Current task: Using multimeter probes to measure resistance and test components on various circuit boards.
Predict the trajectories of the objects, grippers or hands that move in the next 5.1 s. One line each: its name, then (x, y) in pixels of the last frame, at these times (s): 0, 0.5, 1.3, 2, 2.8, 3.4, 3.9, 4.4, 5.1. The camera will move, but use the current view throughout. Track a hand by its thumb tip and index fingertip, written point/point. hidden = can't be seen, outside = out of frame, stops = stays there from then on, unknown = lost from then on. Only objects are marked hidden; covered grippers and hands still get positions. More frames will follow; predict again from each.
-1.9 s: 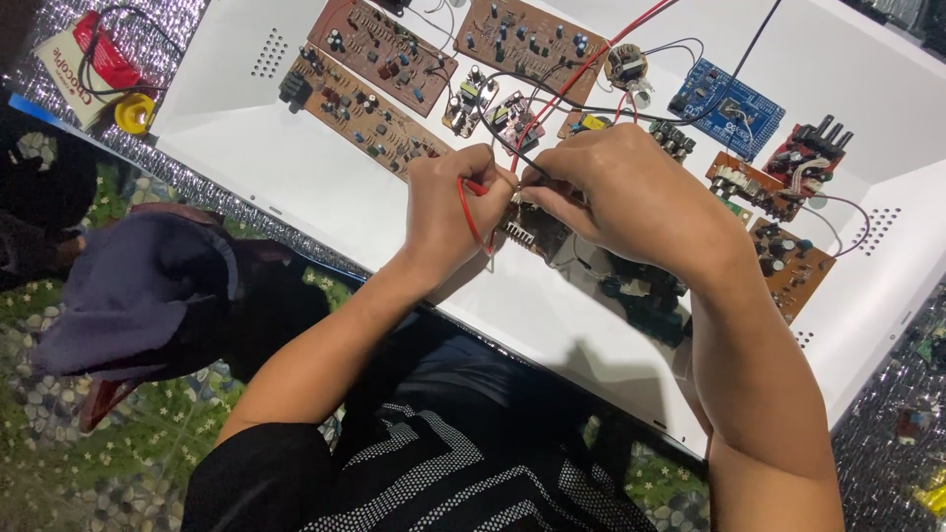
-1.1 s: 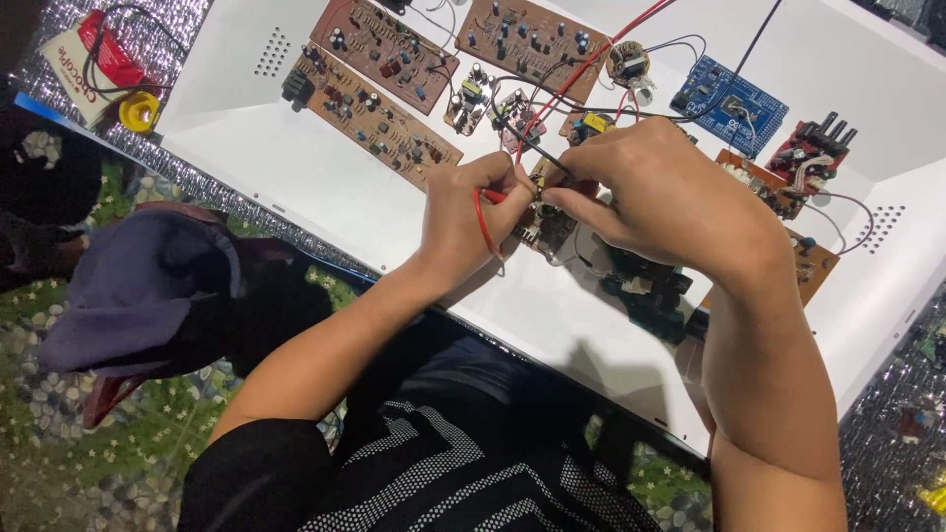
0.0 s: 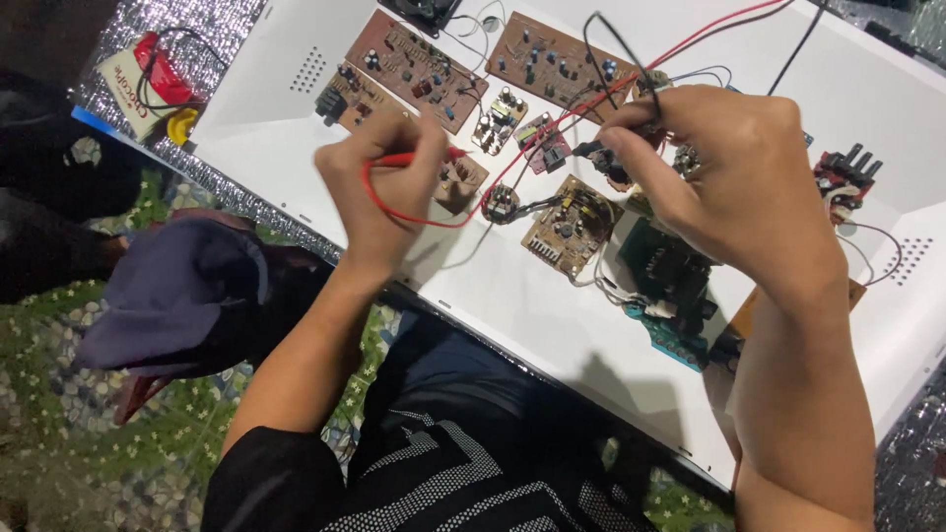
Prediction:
red multimeter probe with lead: (405, 160) (414, 155) (653, 145) (659, 229) (633, 287) (670, 309) (669, 307) (681, 310) (688, 309)
black multimeter probe with lead: (628, 136) (751, 140) (812, 153) (795, 189) (762, 357) (754, 385) (746, 375) stops
left hand: (426, 113)/(419, 170) (432, 111)/(429, 167) (698, 118)/(662, 158) (718, 201)/(667, 239) (693, 274)/(626, 301) (721, 298)/(682, 320) (717, 295)/(686, 320) (721, 302)/(695, 320) (719, 298)/(705, 310)
right hand: (611, 135)/(626, 138) (753, 134)/(760, 135) (810, 146)/(815, 146) (792, 190)/(800, 177) (774, 361)/(770, 351) (779, 389)/(765, 392) (760, 379)/(750, 384) stops

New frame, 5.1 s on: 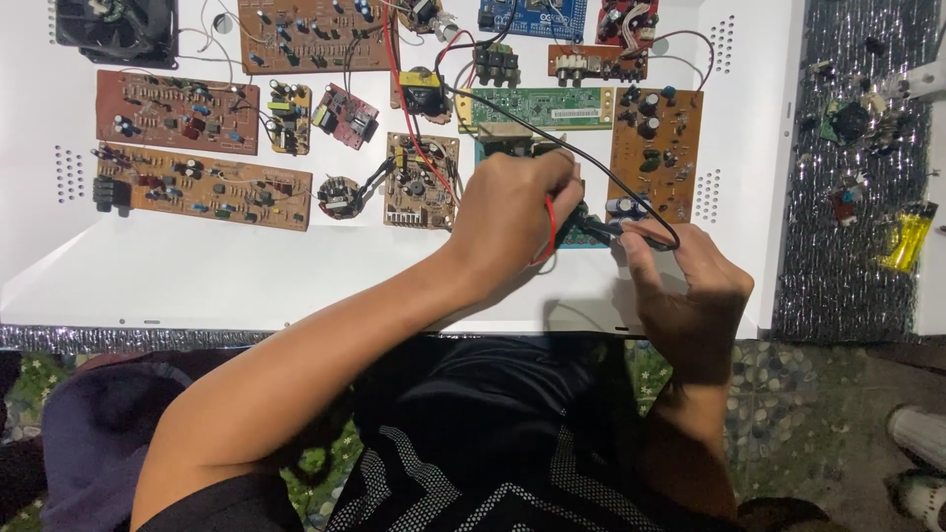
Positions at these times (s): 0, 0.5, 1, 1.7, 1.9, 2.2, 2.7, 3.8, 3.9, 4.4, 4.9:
red multimeter probe with lead: (550, 202) (467, 203) (449, 192) (457, 193) (455, 190) (451, 191) (423, 168) (398, 131) (410, 125) (419, 105) (412, 95)
black multimeter probe with lead: (624, 232) (626, 235) (604, 222) (608, 230) (608, 225) (612, 206) (604, 159) (603, 103) (591, 84) (540, 88) (546, 22)
left hand: (569, 178)/(564, 196) (505, 166)/(483, 209) (476, 155)/(454, 199) (480, 156)/(453, 203) (478, 154)/(452, 200) (477, 155)/(451, 203) (451, 126)/(427, 178) (432, 80)/(406, 142) (439, 75)/(432, 129) (443, 58)/(443, 103) (437, 44)/(416, 102)
right hand: (631, 228)/(631, 234) (636, 229)/(639, 236) (623, 217)/(619, 218) (623, 226)/(623, 224) (623, 220)/(626, 222) (628, 203)/(629, 196) (618, 159)/(622, 145) (614, 103)/(619, 82) (597, 87)/(590, 78) (545, 80)/(543, 69) (555, 10)/(552, 11)

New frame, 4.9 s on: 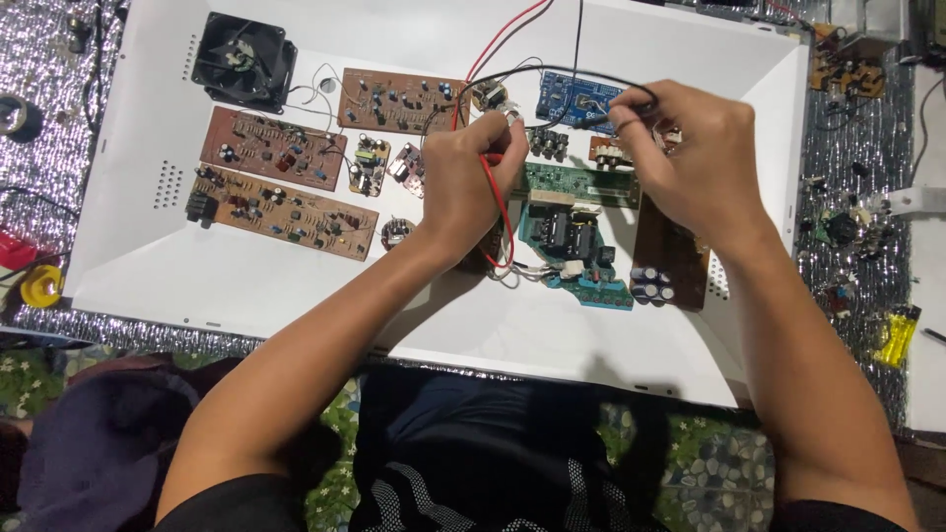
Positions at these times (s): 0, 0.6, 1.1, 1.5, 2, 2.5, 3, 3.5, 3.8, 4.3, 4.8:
red multimeter probe with lead: (494, 158) (516, 91) (515, 86) (524, 74) (535, 72) (537, 63) (539, 63) (543, 56) stops
black multimeter probe with lead: (610, 118) (584, 54) (579, 62) (579, 52) (576, 58) (572, 61) (571, 59) (567, 49) stops
left hand: (521, 123)/(496, 164) (536, 54)/(529, 95) (528, 53)/(524, 93) (540, 39)/(532, 76) (545, 45)/(541, 74) (534, 59)/(537, 67) (536, 66)/(535, 67) (544, 61)/(535, 62) (535, 63)/(532, 70) (540, 58)/(533, 64) (541, 58)/(533, 68)
right hand: (619, 111)/(616, 111) (596, 31)/(595, 49) (586, 45)/(586, 61) (583, 32)/(584, 47) (578, 42)/(583, 52) (576, 45)/(581, 52) (574, 44)/(580, 49) (564, 47)/(569, 55) stops

